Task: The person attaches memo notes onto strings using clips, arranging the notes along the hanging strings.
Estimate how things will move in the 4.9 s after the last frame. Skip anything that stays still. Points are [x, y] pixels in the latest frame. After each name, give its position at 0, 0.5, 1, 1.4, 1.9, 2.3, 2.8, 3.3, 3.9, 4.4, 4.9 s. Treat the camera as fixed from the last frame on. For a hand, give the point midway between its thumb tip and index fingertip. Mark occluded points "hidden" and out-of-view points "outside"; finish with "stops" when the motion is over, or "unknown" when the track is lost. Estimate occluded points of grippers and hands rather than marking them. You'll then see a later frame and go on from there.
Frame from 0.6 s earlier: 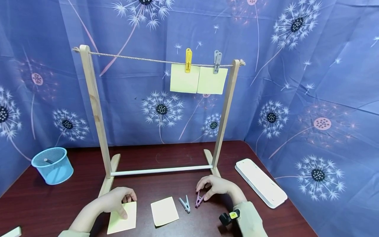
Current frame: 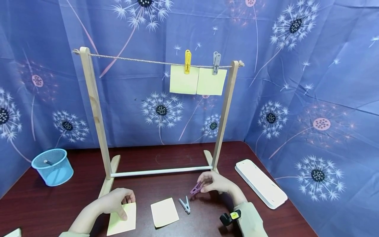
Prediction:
yellow memo note: [123, 219] [122, 217] [123, 218] [124, 216] [124, 216] [124, 216] [123, 214] [122, 205] [127, 184] [138, 150] [141, 128]
purple clothespin: [197, 189] [196, 185] [197, 185] [197, 185] [197, 185] [196, 184] [195, 182] [191, 177] [185, 151] [177, 126] [166, 98]
left hand: [130, 212] [130, 210] [129, 210] [129, 211] [130, 211] [130, 210] [130, 210] [128, 202] [132, 181] [138, 150] [145, 125]
right hand: [201, 188] [200, 183] [200, 181] [200, 181] [200, 180] [199, 180] [198, 178] [194, 175] [187, 150] [179, 126] [168, 97]

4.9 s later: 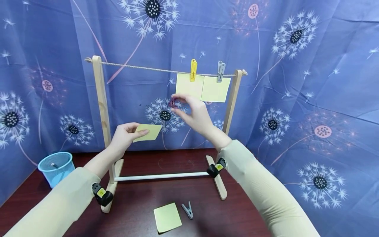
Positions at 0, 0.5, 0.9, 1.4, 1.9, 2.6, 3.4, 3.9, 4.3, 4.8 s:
yellow memo note: [147, 132] [150, 107] [156, 95] [158, 87] [159, 87] stops
purple clothespin: [173, 103] [170, 72] [168, 57] [166, 57] [167, 61] [165, 68] stops
left hand: [150, 130] [152, 103] [157, 89] [159, 81] [160, 80] [160, 80] [163, 81] [162, 85] [160, 90] [160, 101]
right hand: [175, 103] [171, 70] [168, 53] [167, 51] [168, 51] [165, 59] [163, 64] [163, 61] [166, 59] [172, 61]

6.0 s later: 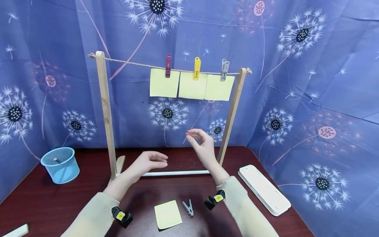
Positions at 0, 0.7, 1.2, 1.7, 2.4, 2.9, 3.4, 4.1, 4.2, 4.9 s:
yellow memo note: [168, 215] [168, 215] [168, 215] [168, 215] [169, 213] [169, 214] [166, 208] [165, 202] stops
left hand: [169, 161] [172, 184] [170, 190] [171, 200] [169, 215] [168, 219] [166, 213] [165, 209] stops
right hand: [189, 134] [191, 164] [190, 172] [189, 184] [192, 195] [192, 200] [194, 202] [196, 199] [195, 198] [191, 199]

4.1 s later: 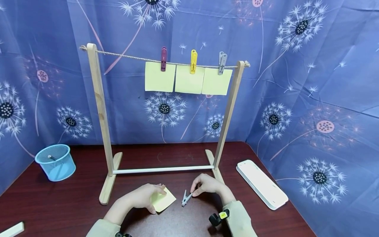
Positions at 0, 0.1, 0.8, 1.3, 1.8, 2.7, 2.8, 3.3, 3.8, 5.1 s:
yellow memo note: [162, 199] [162, 199] [164, 198] [165, 196] [167, 193] [167, 178] [167, 178] [164, 180] [163, 182] [148, 171]
gray clothespin: [186, 198] [186, 198] [186, 198] [187, 197] [186, 195] [187, 185] [187, 184] [187, 178] [187, 177] [186, 173]
left hand: [162, 205] [163, 205] [164, 205] [165, 206] [165, 201] [162, 177] [162, 176] [161, 174] [159, 174] [143, 164]
right hand: [194, 195] [193, 194] [189, 195] [190, 195] [191, 193] [192, 184] [192, 183] [192, 177] [192, 174] [189, 169]

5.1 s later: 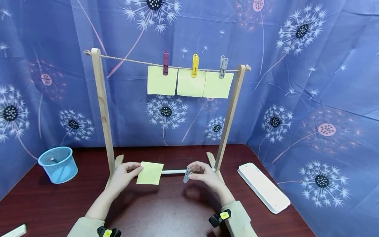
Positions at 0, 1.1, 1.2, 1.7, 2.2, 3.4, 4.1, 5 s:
yellow memo note: [150, 173] [132, 140] [131, 134] [128, 111] [125, 92] [129, 81] stops
gray clothespin: [187, 175] [167, 122] [164, 112] [149, 76] [134, 52] [126, 50] [127, 55] [127, 58]
left hand: [145, 166] [124, 133] [123, 127] [118, 102] [114, 81] [118, 70] stops
right hand: [190, 172] [170, 121] [166, 111] [150, 76] [134, 49] [127, 41] [127, 46] [127, 48]

